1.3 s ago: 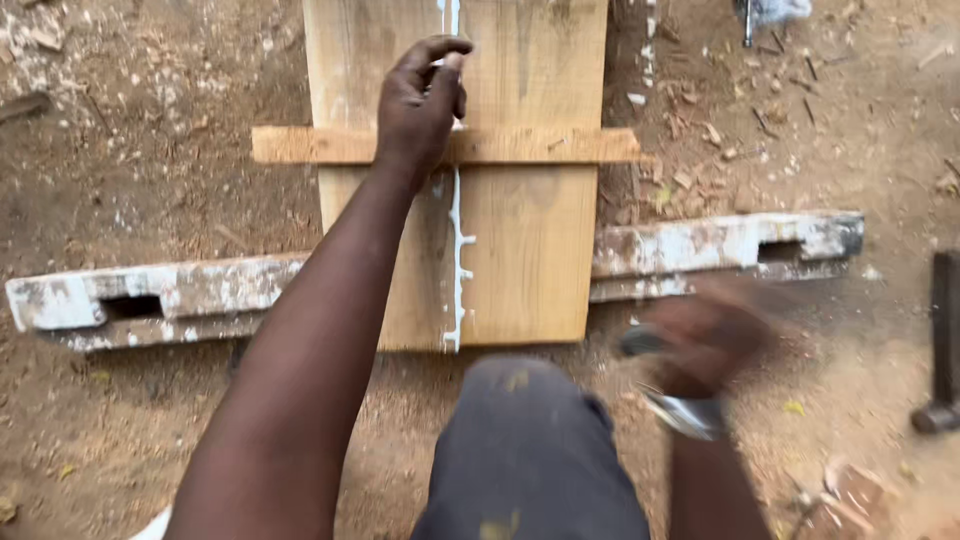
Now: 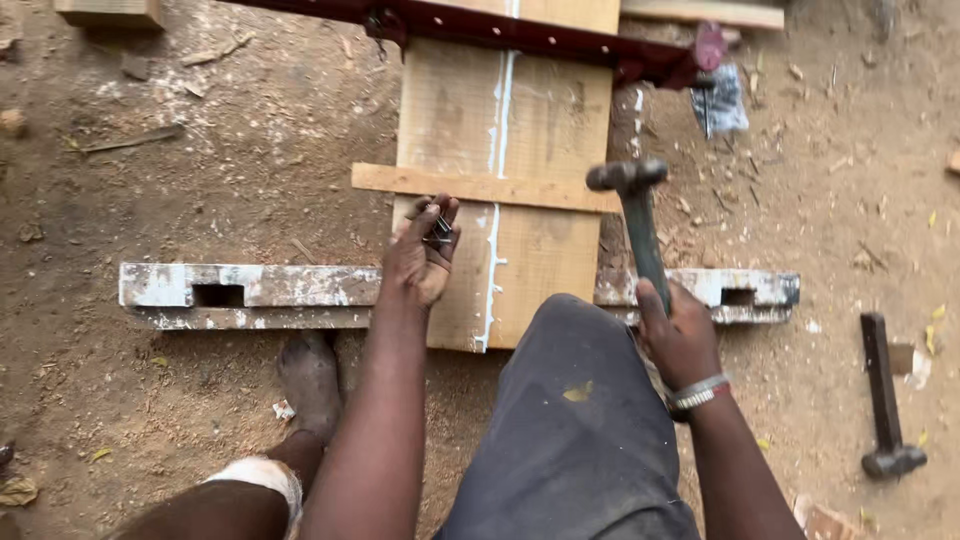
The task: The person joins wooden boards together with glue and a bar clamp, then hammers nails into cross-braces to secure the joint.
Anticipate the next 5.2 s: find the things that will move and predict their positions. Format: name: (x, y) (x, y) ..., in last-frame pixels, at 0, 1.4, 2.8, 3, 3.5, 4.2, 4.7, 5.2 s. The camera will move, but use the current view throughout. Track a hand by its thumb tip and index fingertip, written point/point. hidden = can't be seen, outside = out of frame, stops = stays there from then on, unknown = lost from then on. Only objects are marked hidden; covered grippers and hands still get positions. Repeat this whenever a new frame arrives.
ball-peen hammer with grey metal handle: (642, 240) hidden (640, 220) (601, 173) (517, 187) (646, 35) (771, 163) (624, 195)
left hand: (440, 210)/(434, 198) (478, 182)/(483, 164) (456, 184)/(446, 179) (460, 187)/(450, 182) (460, 185)/(452, 181) (372, 113)/(359, 102) (366, 118)/(364, 117) (362, 127)/(355, 124)
right hand: (643, 285)/(644, 308) (483, 175)/(500, 178) (649, 278)/(664, 292) (583, 237)/(605, 254) (538, 220)/(563, 232) (620, 190)/(629, 196) (630, 207)/(643, 223) (635, 234)/(651, 267)

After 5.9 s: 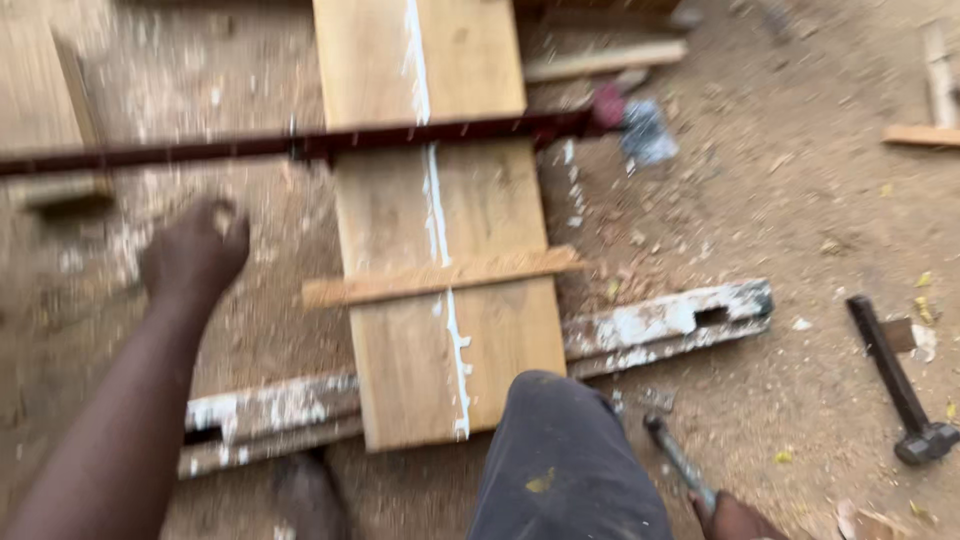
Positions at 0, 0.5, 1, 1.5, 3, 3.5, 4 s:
ball-peen hammer with grey metal handle: (682, 465) (633, 473) outside (382, 411) outside outside outside
left hand: (251, 215)/(230, 207) outside outside outside outside outside/(504, 27) unknown
right hand: (685, 492)/(711, 501) (635, 504)/(650, 517) outside (353, 426)/(404, 479) outside outside outside

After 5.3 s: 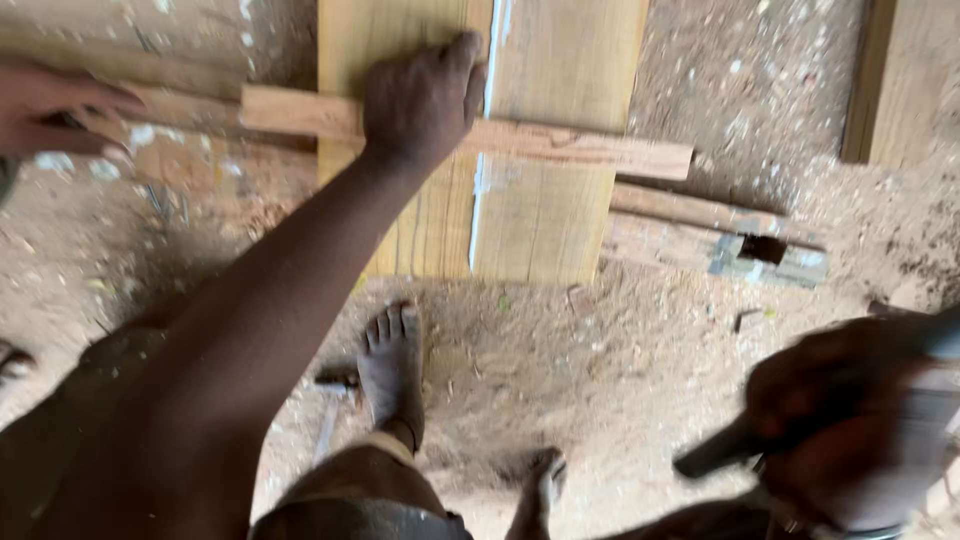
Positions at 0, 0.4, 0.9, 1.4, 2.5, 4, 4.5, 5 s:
ball-peen hammer with grey metal handle: (862, 375) (783, 269) (761, 247) (775, 218) (699, 232) (620, 217) (641, 216) (483, 194)
left hand: (481, 65)/(467, 46) (487, 68)/(475, 52) (472, 61)/(472, 32) (465, 52)/(465, 23) (493, 159)/(458, 110) (474, 119)/(464, 115) (477, 97)/(478, 67) (462, 216)/(475, 181)
right hand: (867, 348)/(808, 348) (775, 318)/(713, 331) (738, 290)/(739, 332) (733, 292)/(707, 324) (694, 274)/(665, 307) (661, 264)/(642, 288) (615, 231)/(619, 270) (468, 242)/(487, 232)

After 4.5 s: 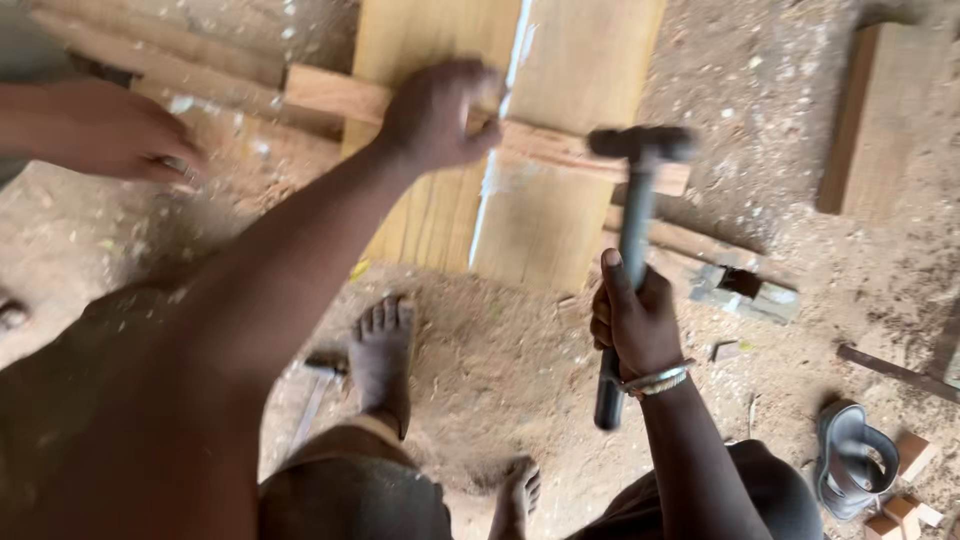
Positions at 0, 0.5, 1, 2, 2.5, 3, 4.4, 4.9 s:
ball-peen hammer with grey metal handle: (633, 240) (488, 202) (552, 223) (642, 203) (581, 144) (881, 224) (767, 173) (576, 193)
handful of steel nails: hidden hidden (483, 280) hidden hidden hidden hidden (464, 197)
left hand: (493, 114)/(497, 86) (465, 221)/(481, 190) (493, 245)/(511, 245) (486, 123)/(488, 115) (491, 126)/(490, 114) (455, 78)/(458, 49) (403, 24)/(398, 16) (454, 161)/(474, 141)
right hand: (608, 251)/(608, 289) (468, 246)/(487, 238) (508, 256)/(519, 272) (614, 274)/(620, 281) (561, 172)/(579, 205) (832, 206)/(794, 211) (669, 219)/(650, 221) (525, 251)/(550, 265)

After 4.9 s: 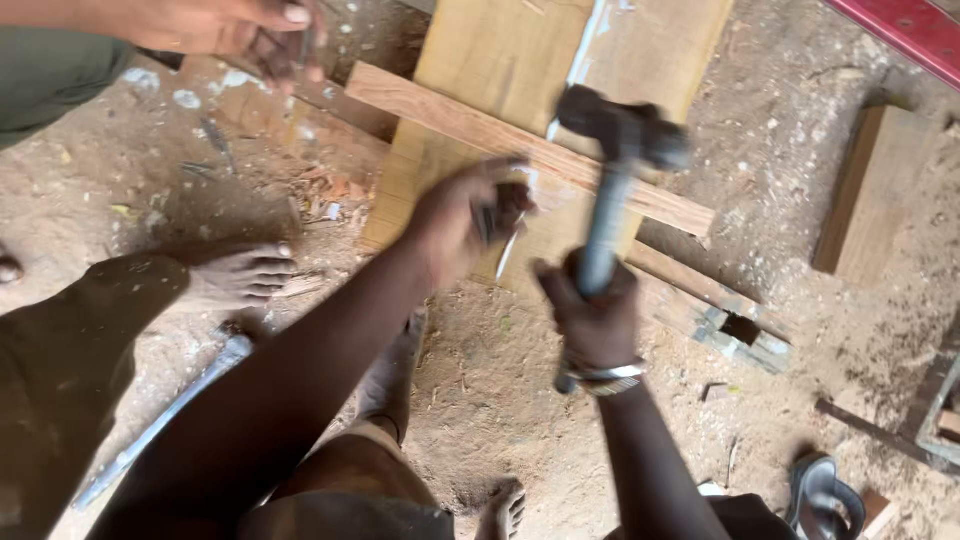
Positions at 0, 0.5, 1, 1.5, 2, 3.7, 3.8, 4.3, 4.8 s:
ball-peen hammer with grey metal handle: (606, 225) (525, 246) (630, 269) (617, 265) (803, 325) (782, 250) (847, 379) (608, 237) (547, 191)
handful of steel nails: (495, 214) (498, 288) hidden hidden hidden hidden hidden hidden (503, 216)
single steel nail: hidden hidden (580, 325) (582, 156) (575, 167) (567, 170) (567, 170) hidden hidden
left hand: (491, 179)/(512, 163) (511, 265)/(532, 249) (570, 312)/(571, 303) (565, 161)/(567, 151) (567, 167)/(564, 159) (521, 78)/(535, 62) (523, 80)/(535, 64) (512, 59)/(532, 40) (506, 189)/(522, 149)
right hand: (549, 273)/(571, 290) (513, 288)/(522, 284) (587, 293)/(592, 311) (601, 276)/(597, 298) (729, 355)/(685, 348) (704, 283)/(666, 295) (762, 318)/(717, 314) (605, 256)/(605, 286) (507, 232)/(520, 229)

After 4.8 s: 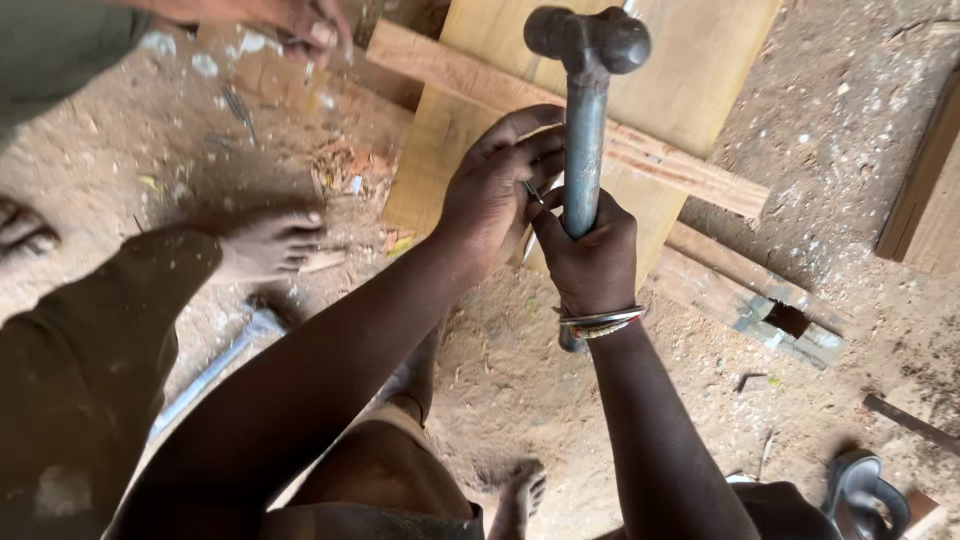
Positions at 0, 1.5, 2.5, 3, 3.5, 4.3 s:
ball-peen hammer with grey metal handle: (582, 165) (605, 115) (925, 47) outside (931, 68) (642, 198)
left hand: (537, 164)/(555, 119) (487, 71)/(495, 58) outside outside/(423, 9) outside/(413, 14) outside/(415, 19)
right hand: (537, 210)/(550, 207) (601, 183)/(595, 216) (811, 143)/(752, 171) (794, 152)/(823, 187) (951, 102)/(877, 129) (633, 227)/(642, 274)

